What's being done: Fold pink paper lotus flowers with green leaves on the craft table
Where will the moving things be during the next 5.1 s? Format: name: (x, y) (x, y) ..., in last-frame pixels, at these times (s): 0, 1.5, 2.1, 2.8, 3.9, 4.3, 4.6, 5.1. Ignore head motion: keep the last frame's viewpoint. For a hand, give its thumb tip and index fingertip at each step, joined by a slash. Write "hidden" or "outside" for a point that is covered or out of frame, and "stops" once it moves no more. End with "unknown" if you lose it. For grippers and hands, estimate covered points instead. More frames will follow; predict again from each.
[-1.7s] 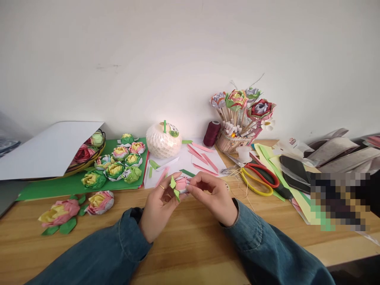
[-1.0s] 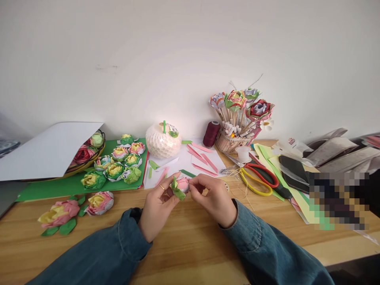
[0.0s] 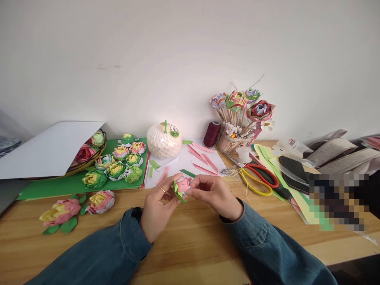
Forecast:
pink and white paper lotus with light green leaves: (182, 187) (183, 191) (182, 189) (180, 185) (180, 204) (176, 191) (178, 187) (183, 185)
left hand: (183, 194)/(180, 176) (187, 197)/(184, 179) (184, 193)/(183, 178) (185, 191)/(177, 172) (182, 187)/(184, 202) (174, 178)/(178, 174) (173, 179)/(177, 171) (181, 194)/(181, 172)
right hand: (185, 192)/(189, 193) (189, 196)/(190, 196) (186, 195)/(190, 196) (191, 180)/(191, 188) (186, 191)/(191, 195) (188, 188)/(189, 195) (187, 188)/(184, 192) (192, 183)/(188, 185)

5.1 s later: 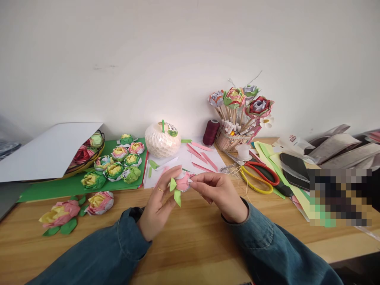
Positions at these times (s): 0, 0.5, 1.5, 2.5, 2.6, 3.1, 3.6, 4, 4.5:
right hand: (190, 183)/(186, 185) (186, 187)/(184, 193) (187, 182)/(185, 190) (186, 187)/(185, 190) (185, 189)/(183, 189) (186, 186)/(184, 190) (190, 183)/(191, 188) (188, 184)/(186, 190) (183, 186)/(182, 190)

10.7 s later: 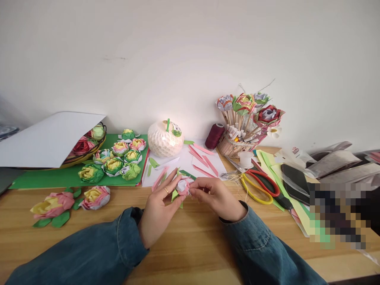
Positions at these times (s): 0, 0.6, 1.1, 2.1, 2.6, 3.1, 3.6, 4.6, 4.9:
left hand: (183, 194)/(182, 174) (182, 195)/(181, 175) (182, 196)/(183, 176) (182, 195)/(182, 174) (183, 191)/(179, 173) (181, 187)/(176, 170) (178, 185)/(177, 172) (178, 183)/(178, 171) (177, 182)/(178, 171)
right hand: (189, 190)/(186, 196) (186, 191)/(186, 194) (186, 192)/(190, 196) (187, 190)/(188, 193) (187, 187)/(185, 191) (193, 187)/(189, 181) (194, 190)/(186, 184) (195, 181)/(195, 187) (191, 183)/(188, 185)

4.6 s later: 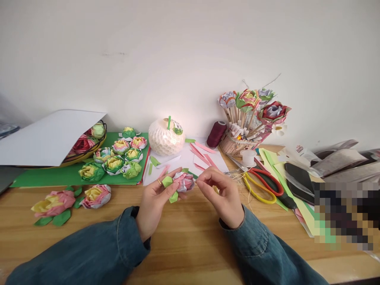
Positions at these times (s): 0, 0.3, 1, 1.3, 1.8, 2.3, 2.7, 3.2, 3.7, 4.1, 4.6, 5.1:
left hand: (179, 182)/(179, 170) (179, 181)/(179, 170) (178, 181)/(178, 168) (186, 197)/(181, 169) (185, 190)/(181, 173) (185, 191)/(181, 174) (185, 192)/(181, 174) (184, 191)/(180, 174) (184, 191)/(180, 173) (185, 194)/(181, 176) (184, 192)/(181, 176) (183, 190)/(179, 174)
right hand: (197, 180)/(197, 186) (193, 182)/(189, 185) (187, 188)/(188, 188) (191, 181)/(193, 187) (188, 185)/(190, 189) (194, 181)/(193, 189) (191, 183)/(190, 190) (188, 184)/(188, 189) (190, 181)/(189, 189) (192, 184)/(191, 190) (189, 185)/(190, 190) (188, 183)/(186, 189)

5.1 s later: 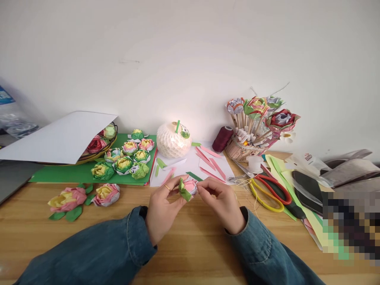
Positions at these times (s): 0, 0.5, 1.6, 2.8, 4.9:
left hand: (190, 193)/(187, 177) (190, 195)/(188, 178) (194, 200)/(193, 182) (193, 193)/(188, 177) (80, 197)/(73, 187)
right hand: (196, 187)/(193, 192) (196, 190)/(197, 194) (198, 200)/(199, 197) (196, 187)/(197, 192) (188, 201)/(189, 179)

